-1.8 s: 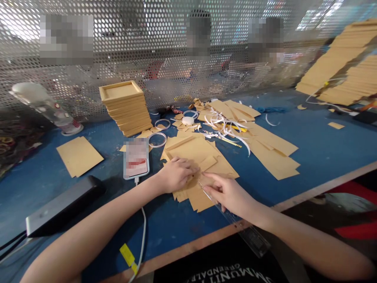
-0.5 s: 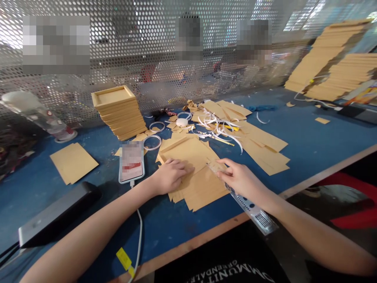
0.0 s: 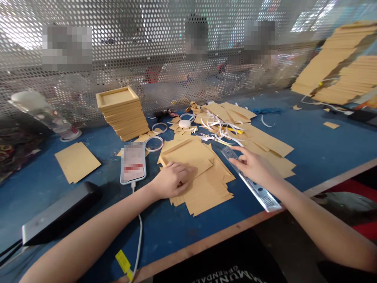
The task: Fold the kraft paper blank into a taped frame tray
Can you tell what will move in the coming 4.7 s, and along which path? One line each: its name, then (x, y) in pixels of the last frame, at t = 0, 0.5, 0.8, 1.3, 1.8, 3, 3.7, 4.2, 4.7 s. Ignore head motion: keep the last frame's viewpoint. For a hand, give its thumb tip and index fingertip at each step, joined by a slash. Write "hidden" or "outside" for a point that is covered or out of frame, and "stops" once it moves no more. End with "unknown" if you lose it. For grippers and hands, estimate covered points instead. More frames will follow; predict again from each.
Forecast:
clear plastic ruler: (251, 180) (249, 177) (249, 177) (249, 177) (249, 177) (249, 177) (249, 177) (249, 177) (249, 172)
left hand: (189, 182)/(196, 171) (188, 182)/(199, 172) (197, 190)/(191, 189) (191, 177)/(185, 183) (190, 179)/(185, 184) (191, 181)/(185, 182) (191, 181)/(199, 176) (185, 182)/(200, 175) (186, 182)/(201, 176)
right hand: (230, 159)/(229, 151) (209, 172)/(201, 172) (210, 176)/(206, 181) (204, 170)/(204, 171) (202, 170)/(206, 170) (207, 167)/(211, 168) (208, 162)/(207, 162) (228, 162)/(239, 164) (226, 158)/(232, 155)

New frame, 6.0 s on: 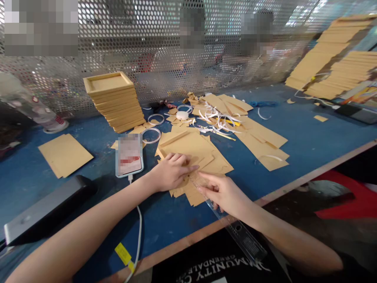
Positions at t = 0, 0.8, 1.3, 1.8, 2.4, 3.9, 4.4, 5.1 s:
clear plastic ruler: (231, 222) (245, 202) (246, 169) (251, 163) stops
left hand: (185, 176)/(198, 169) (183, 175)/(199, 167) (190, 175)/(194, 165) (190, 177)/(185, 174) (197, 182)/(191, 182) (190, 177)/(201, 169) (189, 178)/(202, 172) (190, 178)/(203, 172)
right hand: (199, 189)/(195, 172) (217, 174)/(215, 161) (228, 151)/(227, 139) (203, 169)/(197, 163) (203, 172)/(202, 174) (203, 165)/(205, 166) (203, 166)/(206, 168) (209, 163)/(213, 165)

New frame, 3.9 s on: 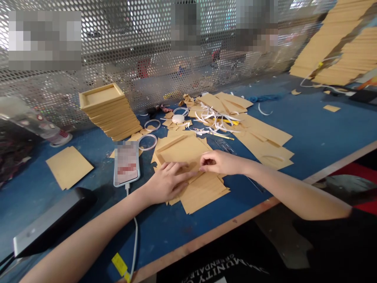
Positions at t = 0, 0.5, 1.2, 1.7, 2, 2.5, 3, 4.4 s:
clear plastic ruler: (242, 170) (242, 170) (242, 170) (242, 170) (242, 170) (242, 188) (231, 205) (232, 206)
left hand: (186, 183)/(197, 174) (185, 184)/(198, 177) (186, 185)/(199, 177) (186, 184)/(200, 177) (187, 181)/(198, 173) (189, 182)/(190, 164) (191, 186)/(189, 162) (191, 189)/(192, 162)
right hand: (199, 170)/(202, 170) (200, 170)/(203, 172) (205, 168)/(211, 169) (209, 160)/(212, 160) (218, 150)/(229, 149) (215, 160)/(212, 150) (205, 176)/(200, 165) (205, 179)/(199, 168)

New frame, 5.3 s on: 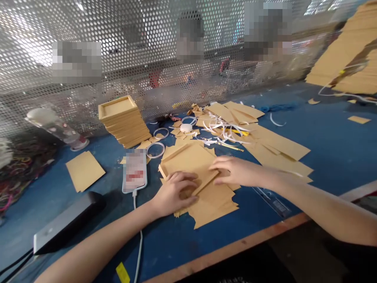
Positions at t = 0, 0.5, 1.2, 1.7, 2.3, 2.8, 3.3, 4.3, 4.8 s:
partly folded kraft paper tray: (188, 166) (189, 163) (187, 165) (188, 168) (194, 170) (194, 172) (189, 167) stops
left hand: (197, 199)/(198, 190) (191, 187)/(191, 186) (191, 186)/(191, 183) (188, 188)/(191, 186) (188, 198)/(196, 191) (196, 200)/(189, 200) (189, 186)/(191, 178) (188, 185)/(197, 180) (189, 185)/(198, 181)
right hand: (214, 178)/(210, 170) (207, 174)/(204, 172) (206, 181)/(200, 177) (207, 187)/(198, 178) (213, 190)/(208, 194) (219, 182)/(215, 182) (208, 173)/(211, 172) (204, 171)/(209, 171) (218, 150)/(221, 150)

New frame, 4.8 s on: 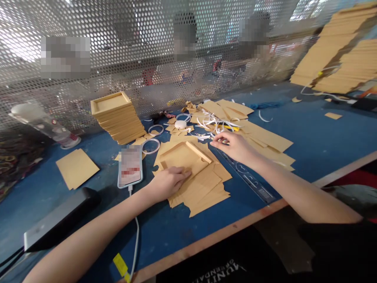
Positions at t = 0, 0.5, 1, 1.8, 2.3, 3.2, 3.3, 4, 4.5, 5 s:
clear plastic ruler: (250, 178) (248, 173) (230, 212) (223, 225) (222, 226) (225, 223) (225, 224) (245, 206) (251, 205) (248, 182)
right hand: (211, 144)/(213, 145) (221, 155)/(228, 154) (204, 179)/(204, 172) (196, 187)/(197, 180) (189, 194)/(192, 187) (188, 194)/(190, 187) (189, 191)/(191, 184) (212, 174)/(214, 169) (219, 170)/(220, 166) (223, 159)/(223, 151)

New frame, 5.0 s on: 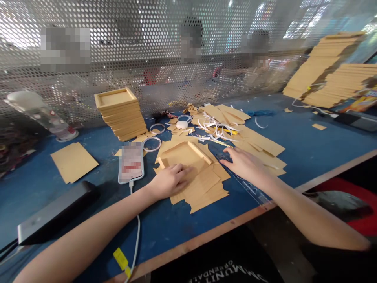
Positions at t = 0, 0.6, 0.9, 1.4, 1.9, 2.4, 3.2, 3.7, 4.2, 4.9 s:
left hand: (188, 181)/(192, 169) (194, 190)/(189, 187) (196, 190)/(187, 189) (189, 175)/(180, 187) (188, 176)/(182, 183) (188, 178)/(181, 183) (188, 179)/(182, 182) (188, 178)/(183, 181) (187, 179)/(195, 173) (186, 177)/(196, 174)
right hand: (222, 159)/(223, 152) (207, 174)/(200, 179) (206, 177)/(202, 178) (198, 168)/(197, 168) (197, 168)/(203, 170) (196, 169)/(201, 170) (199, 165)/(204, 166) (198, 166)/(204, 167) (205, 156)/(200, 151) (228, 159)/(226, 154)

